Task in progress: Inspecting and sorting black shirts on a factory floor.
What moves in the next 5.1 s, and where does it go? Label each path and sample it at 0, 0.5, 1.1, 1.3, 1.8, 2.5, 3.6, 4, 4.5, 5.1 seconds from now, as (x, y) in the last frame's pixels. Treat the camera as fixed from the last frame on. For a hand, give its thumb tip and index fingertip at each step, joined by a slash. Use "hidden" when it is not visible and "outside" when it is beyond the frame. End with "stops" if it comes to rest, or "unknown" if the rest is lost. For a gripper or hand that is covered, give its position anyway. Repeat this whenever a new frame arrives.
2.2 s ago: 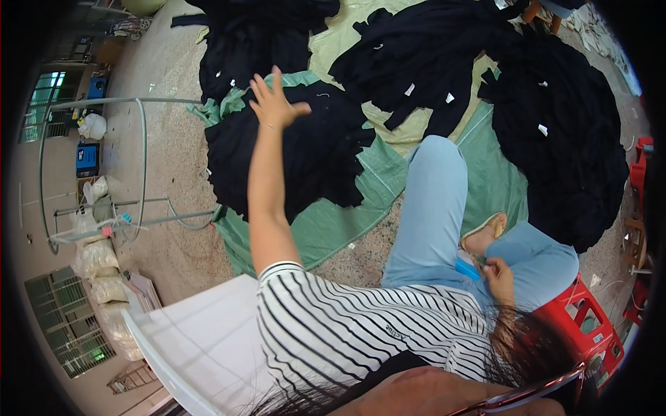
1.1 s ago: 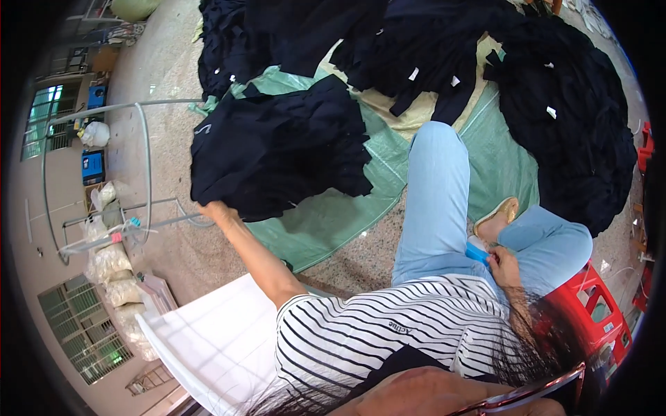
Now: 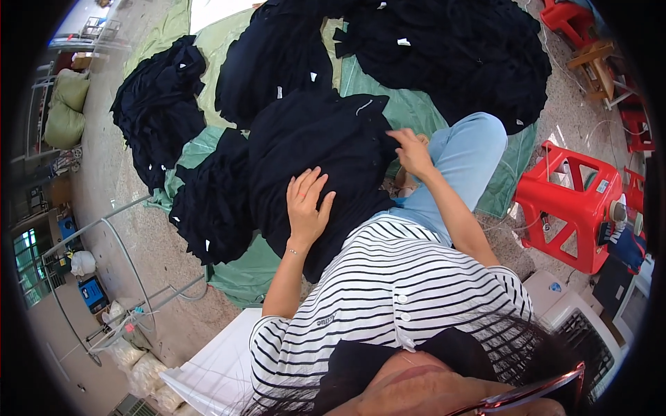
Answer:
black shirt: (317, 156) (309, 163) (306, 162) (303, 161) (305, 162) (298, 159) (311, 160) stops
left hand: (332, 192)/(327, 176) (374, 174)/(350, 152) (373, 139)/(367, 131) (379, 138)/(369, 128) (334, 123)/(339, 123) (347, 117)/(350, 117) (365, 176)/(364, 182) (365, 189)/(361, 187) (366, 191)/(367, 191) (361, 157)/(358, 178)
right hand: (400, 148)/(390, 133) (405, 121)/(393, 107) (395, 114)/(380, 99) (393, 111)/(377, 96) (368, 141)/(371, 135) (371, 147)/(372, 137) (378, 183)/(376, 174) (377, 189)/(375, 180) (373, 180)/(374, 186) (360, 206)/(362, 199)

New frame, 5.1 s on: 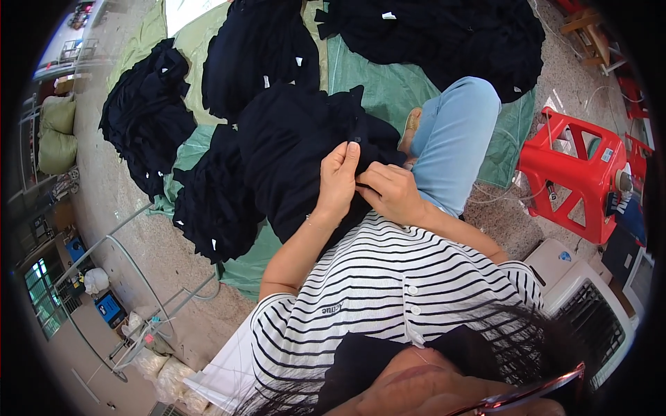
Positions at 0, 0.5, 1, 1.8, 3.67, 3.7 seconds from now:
left hand: (356, 141)/(356, 163) (354, 147)/(356, 150) (362, 171)/(364, 175) (363, 182)/(363, 177) (367, 173)/(362, 180) (367, 176)/(360, 181)
right hand: (360, 192)/(362, 185) (376, 181)/(376, 172) (376, 175)/(374, 168) (375, 173)/(376, 172) (377, 181)/(380, 171) (377, 182)/(379, 172)

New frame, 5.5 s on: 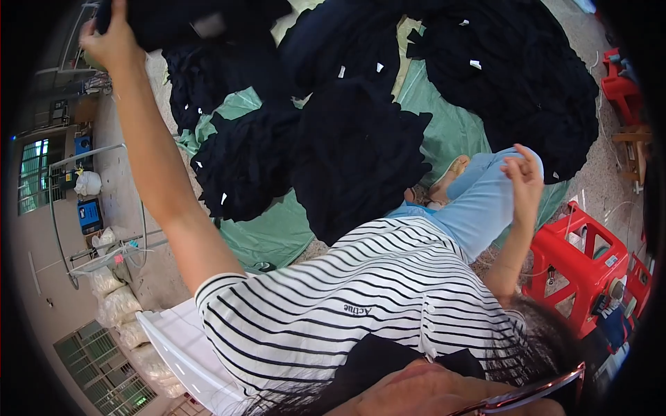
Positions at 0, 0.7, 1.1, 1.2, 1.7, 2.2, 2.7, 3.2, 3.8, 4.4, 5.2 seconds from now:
black shirt: hidden (361, 142) (359, 160) (357, 156) (358, 151) (366, 151) (362, 145) (370, 146) (355, 149) (361, 139) (358, 143)
left hand: (144, 4)/(106, 21) (378, 160)/(377, 158) (320, 175)/(319, 176) (334, 183)/(331, 183) (353, 178)/(346, 171) (437, 145)/(440, 150) (419, 138)/(419, 140) (414, 166)/(412, 170) (393, 169)/(393, 173) (392, 174)/(393, 174) (399, 167)/(401, 180)
right hand: (510, 163)/(515, 146) (415, 158)/(408, 141) (445, 174)/(443, 167) (436, 173)/(429, 162) (403, 123)/(399, 119) (478, 134)/(485, 126) (410, 176)/(425, 165) (422, 182)/(428, 176) (404, 182)/(410, 177) (404, 177)/(407, 172) (385, 194)/(391, 186)

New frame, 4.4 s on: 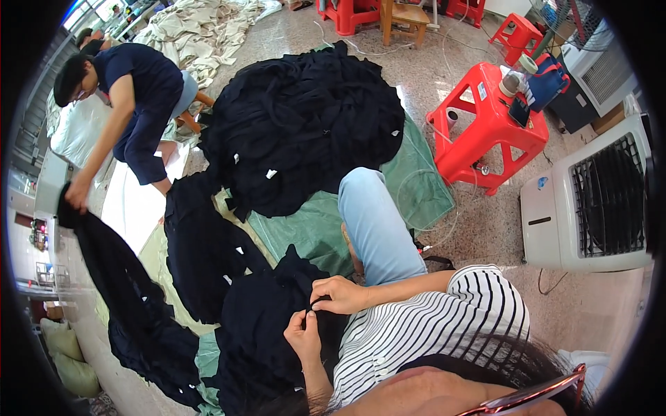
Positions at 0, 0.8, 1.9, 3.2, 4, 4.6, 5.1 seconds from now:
left hand: (311, 313)/(312, 312) (308, 306)/(319, 310) (298, 303)/(299, 306) (312, 313)/(314, 314) (312, 316)/(313, 316) (315, 316)/(314, 313) (308, 312)/(310, 312)
right hand: (316, 308)/(314, 303) (320, 330)/(316, 324) (320, 317)/(315, 311) (320, 313)/(316, 309) (321, 315)/(316, 309) (319, 314)/(318, 307) (312, 311)/(318, 311)

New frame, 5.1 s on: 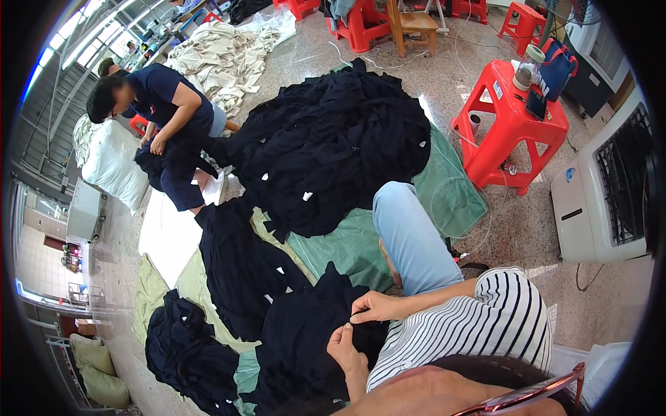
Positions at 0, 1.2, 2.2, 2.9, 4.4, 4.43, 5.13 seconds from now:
black shirt: (310, 333) (312, 332) (311, 328) (310, 329) (436, 253) (443, 242) (116, 370)
left hand: (348, 325)/(349, 325) (317, 315)/(323, 317) (349, 322)/(347, 327) (348, 323)/(350, 325) (397, 344)/(382, 311) (408, 347)/(400, 311) (175, 370)/(157, 372)
right hand: (351, 323)/(357, 324) (353, 319)/(349, 315) (358, 325)/(354, 318) (356, 322)/(352, 318) (433, 208)/(415, 183) (448, 179)/(427, 153) (387, 274)/(380, 268)

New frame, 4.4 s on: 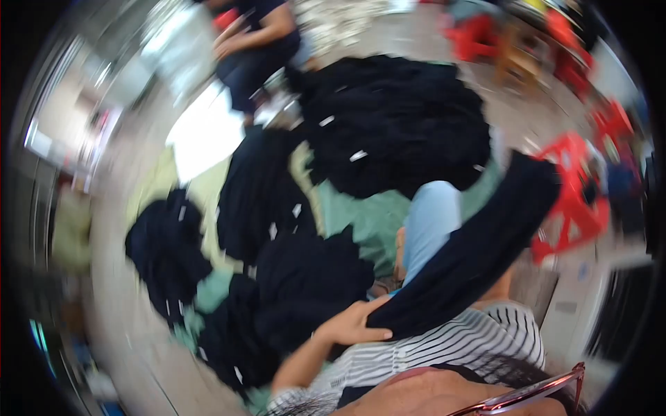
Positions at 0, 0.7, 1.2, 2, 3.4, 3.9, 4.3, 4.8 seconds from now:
black shirt: (473, 255) (93, 242) hidden hidden hidden hidden hidden hidden
black shirt: hidden hidden (322, 285) (303, 287) (308, 279) stops
left hand: (391, 338)/(399, 301) (153, 264)/(134, 259) (309, 288)/(305, 281) (343, 278)/(325, 279) (341, 276)/(341, 277) (343, 272)/(343, 271) (329, 253)/(330, 256) (335, 265)/(337, 266)
right hand: (506, 201)/(499, 171) (398, 263)/(394, 255) (383, 265)/(379, 261) (352, 303)/(356, 295) (351, 259)/(347, 253) (354, 253)/(352, 249) (343, 283)/(348, 271) (348, 276)/(349, 267)

